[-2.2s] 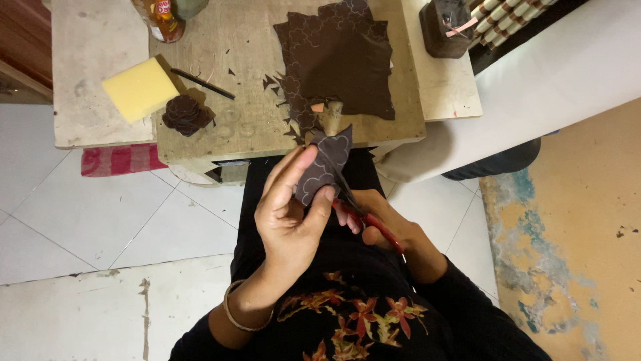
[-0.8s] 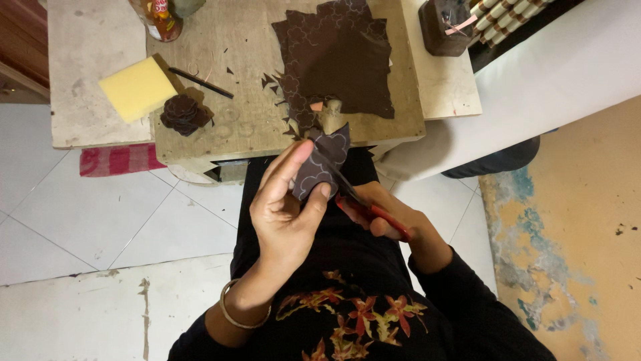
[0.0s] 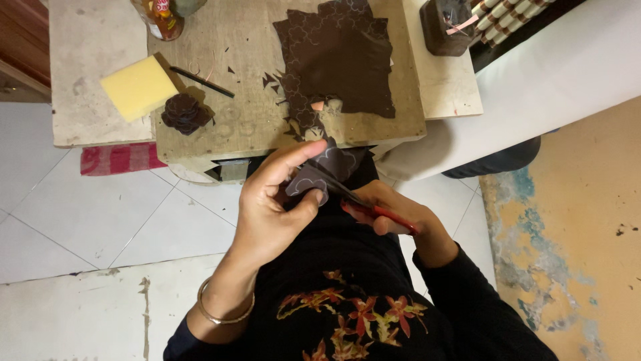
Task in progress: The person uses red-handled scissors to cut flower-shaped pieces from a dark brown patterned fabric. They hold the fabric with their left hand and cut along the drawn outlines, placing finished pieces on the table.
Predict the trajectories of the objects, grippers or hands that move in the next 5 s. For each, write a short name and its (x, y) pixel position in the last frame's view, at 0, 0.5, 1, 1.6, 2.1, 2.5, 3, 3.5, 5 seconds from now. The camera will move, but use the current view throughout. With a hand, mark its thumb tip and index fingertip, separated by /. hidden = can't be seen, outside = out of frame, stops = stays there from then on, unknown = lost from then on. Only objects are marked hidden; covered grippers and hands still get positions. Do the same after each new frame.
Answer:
red-handled scissors: (361, 203) (348, 191) (347, 183) (347, 180) (348, 179) (333, 156) (320, 143) (318, 140) (362, 198)
brown fabric piece with flower outline: (316, 175) (308, 154) (301, 149) (300, 149) (302, 145) (296, 115) (294, 109) (288, 108) (328, 178)
left hand: (320, 194)/(322, 144) (322, 164)/(299, 132) (314, 162)/(300, 118) (310, 151)/(289, 112) (312, 149)/(287, 101) (304, 121)/(282, 79) (302, 109)/(282, 81) (299, 106)/(283, 94) (339, 186)/(332, 172)
right hand: (392, 231)/(374, 220) (364, 217)/(349, 211) (365, 208)/(351, 204) (369, 207)/(354, 203) (353, 208)/(357, 202) (331, 163)/(339, 182) (325, 147)/(328, 173) (318, 137)/(322, 165) (395, 241)/(360, 223)

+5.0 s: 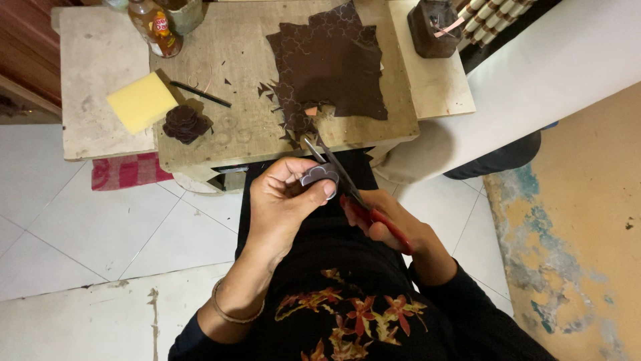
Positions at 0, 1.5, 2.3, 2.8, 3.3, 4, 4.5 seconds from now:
red-handled scissors: (355, 196) (353, 178) (341, 170) (340, 168) (340, 167) (317, 148) (296, 123)
brown fabric piece with flower outline: (319, 176) (292, 155) (214, 135) (214, 133) (212, 127) stops
left hand: (331, 185)/(324, 172) (283, 151)/(288, 138) (213, 128)/(204, 123) (258, 151)/(231, 131) (294, 186)/(270, 152) (303, 203)/(282, 170) (299, 202)/(280, 166)
right hand: (386, 235)/(355, 222) (372, 177)/(340, 207) (340, 167)/(330, 185) (339, 168)/(330, 184) (339, 170)/(331, 185) (305, 159)/(319, 150) (300, 125)/(304, 117)

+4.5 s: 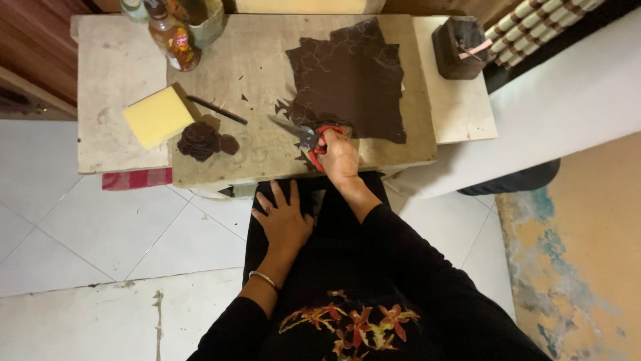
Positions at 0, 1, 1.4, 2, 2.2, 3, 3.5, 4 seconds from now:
red-handled scissors: (311, 138) (378, 188) (381, 211) (371, 223) (375, 220) (378, 223) (384, 211) (393, 200)
small squarish brown patterned fabric piece: hidden (318, 189) (337, 206) (339, 217) (346, 225) (354, 227) (359, 218) (369, 206)
left hand: (309, 216)/(292, 180) (321, 189)/(326, 188) (344, 212)/(344, 207) (344, 225)/(345, 220) (348, 236)/(351, 225) (301, 262)/(276, 220) (300, 260)/(275, 218) (280, 247)/(269, 214)
right hand: (314, 140)/(320, 133) (347, 208)/(353, 198) (362, 236)/(362, 233) (356, 246)/(352, 237) (359, 242)/(356, 234) (361, 240)/(360, 235) (368, 231)/(366, 228) (375, 218)/(373, 218)

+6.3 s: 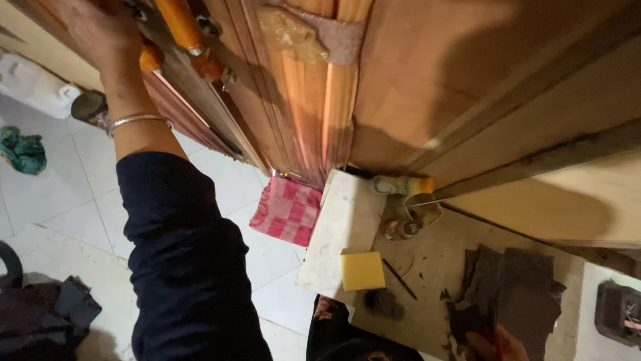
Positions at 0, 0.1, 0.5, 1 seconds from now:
red-handled scissors: (491, 336) (489, 336) (491, 333) (479, 310)
right hand: (479, 322)/(475, 310) (478, 320)/(474, 312) (465, 326)/(465, 319) (463, 317)/(465, 311)

